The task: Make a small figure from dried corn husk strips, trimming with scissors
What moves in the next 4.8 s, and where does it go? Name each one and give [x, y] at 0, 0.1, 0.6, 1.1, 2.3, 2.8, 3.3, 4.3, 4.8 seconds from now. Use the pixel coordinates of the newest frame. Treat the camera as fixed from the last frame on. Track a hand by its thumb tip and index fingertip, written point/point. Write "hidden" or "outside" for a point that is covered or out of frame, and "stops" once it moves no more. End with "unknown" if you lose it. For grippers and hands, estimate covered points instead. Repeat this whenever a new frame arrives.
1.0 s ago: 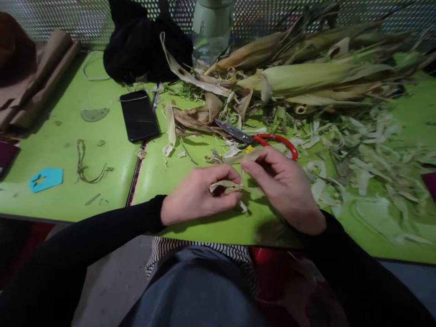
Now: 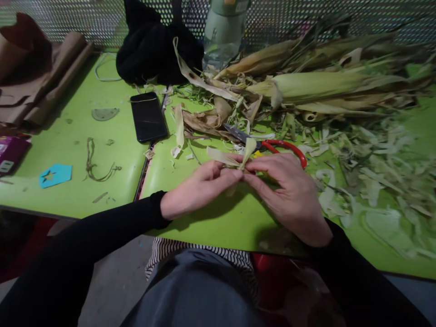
knotted pale corn husk strips: [242, 167] [245, 169] [242, 171] [240, 162] [246, 168] [232, 160] [236, 159] [270, 176] [239, 156]
left hand: [251, 173]/[248, 166] [254, 179]/[247, 169] [247, 177]/[241, 173] [247, 168]/[239, 159] [238, 146]/[242, 165] [236, 156]/[237, 157] [240, 160]/[234, 159] [250, 183]/[264, 167] [243, 158]/[245, 146]
right hand: [242, 175]/[242, 174] [247, 174]/[245, 175] [251, 173]/[252, 172] [234, 181]/[237, 186] [250, 170]/[250, 172] [239, 181]/[247, 172] [229, 188]/[223, 186] [280, 154]/[281, 151] [229, 189]/[215, 187]

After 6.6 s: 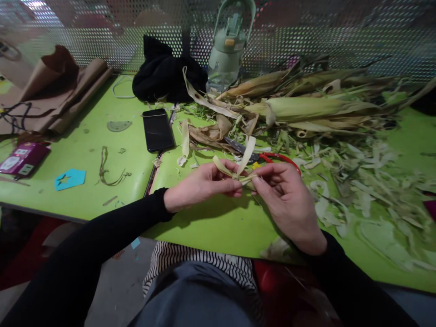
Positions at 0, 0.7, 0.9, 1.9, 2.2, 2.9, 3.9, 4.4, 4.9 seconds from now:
knotted pale corn husk strips: [238, 177] [239, 184] [239, 181] [242, 182] [242, 192] [242, 185] stops
left hand: [246, 183]/[240, 174] [245, 189]/[236, 201] [246, 187]/[238, 202] [244, 182]/[236, 204] [244, 190]/[236, 208] [244, 190]/[235, 205] [237, 192]/[232, 196] [238, 191]/[242, 193] [241, 191]/[245, 186]
right hand: [251, 179]/[255, 172] [244, 181]/[257, 179] [247, 181]/[247, 174] [238, 187]/[242, 176] [243, 190]/[242, 191] [242, 180]/[248, 177] [243, 184]/[241, 182] [248, 186]/[243, 183] [245, 190]/[241, 191]

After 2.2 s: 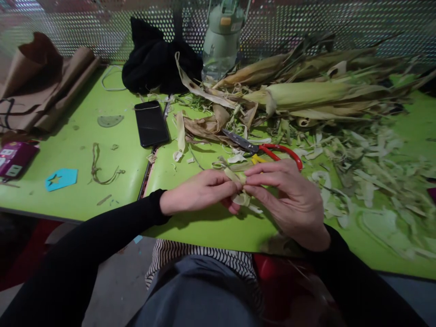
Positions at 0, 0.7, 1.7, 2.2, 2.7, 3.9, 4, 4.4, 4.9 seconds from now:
knotted pale corn husk strips: [241, 186] [242, 178] [241, 180] [240, 183] [240, 180] [239, 177] [239, 176] [247, 185] [246, 178]
left hand: [244, 184]/[235, 203] [243, 184]/[234, 199] [236, 186]/[232, 190] [237, 185]/[241, 187] [240, 185]/[244, 180] [245, 183]/[245, 183] [246, 180]/[247, 178] [250, 190]/[246, 195] [246, 188]/[245, 178]
right hand: [242, 184]/[242, 186] [241, 174]/[248, 170] [243, 177]/[240, 175] [247, 179]/[243, 176] [244, 184]/[240, 184] [248, 185]/[239, 183] [252, 183]/[245, 180] [253, 174]/[256, 184] [247, 180]/[254, 196]

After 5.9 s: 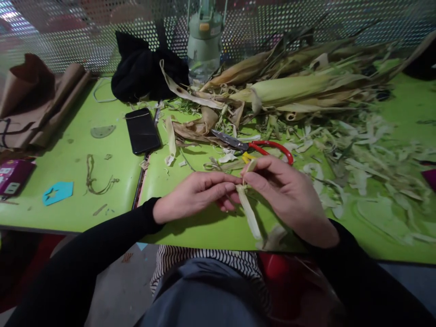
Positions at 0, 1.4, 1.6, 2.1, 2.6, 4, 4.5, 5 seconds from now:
knotted pale corn husk strips: [243, 186] [239, 195] [228, 182] [233, 182] [240, 200] [220, 160] [230, 177] [230, 181]
left hand: [240, 187]/[241, 191] [255, 208]/[238, 185] [241, 192]/[230, 179] [239, 188]/[231, 178] [251, 217]/[240, 201] [225, 161]/[221, 160] [234, 174]/[235, 171] [233, 176]/[240, 175]
right hand: [241, 173]/[243, 178] [236, 176]/[237, 180] [232, 179]/[237, 175] [243, 177]/[245, 183] [236, 177]/[246, 186] unknown

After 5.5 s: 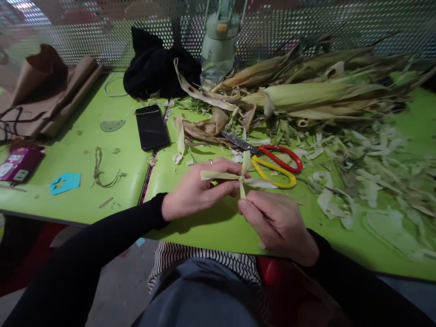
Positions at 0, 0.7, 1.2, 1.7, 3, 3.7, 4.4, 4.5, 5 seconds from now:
knotted pale corn husk strips: [242, 179] [249, 201] [250, 186] [258, 216] [244, 178] [241, 183] [242, 180] [239, 173] [240, 185]
left hand: [245, 183]/[250, 180] [250, 205]/[261, 211] [259, 191]/[248, 193] [264, 215]/[256, 222] [246, 185]/[244, 171] [253, 190]/[244, 185] [242, 170]/[240, 177] [235, 164]/[239, 169] [247, 183]/[241, 184]
right hand: [240, 199]/[256, 222] [268, 174]/[256, 178] [251, 190]/[259, 202] [267, 218]/[288, 238] [242, 179]/[248, 175] [239, 175]/[243, 177] [261, 162]/[262, 159] [270, 161]/[273, 156] [246, 175]/[240, 170]

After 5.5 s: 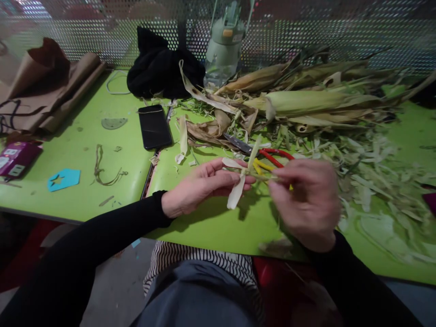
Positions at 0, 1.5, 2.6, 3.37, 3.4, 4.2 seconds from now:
knotted pale corn husk strips: [246, 172] [248, 178] [235, 174] [235, 170] [236, 171] [242, 182]
left hand: [242, 176]/[247, 168] [249, 181]/[254, 170] [245, 179]/[235, 171] [243, 167]/[241, 168] [246, 171]/[242, 171] [257, 193]/[241, 180]
right hand: [267, 176]/[266, 167] [261, 174]/[262, 172] [241, 186]/[241, 185] [247, 182]/[254, 165] [247, 182]/[252, 167] [249, 179]/[252, 182]

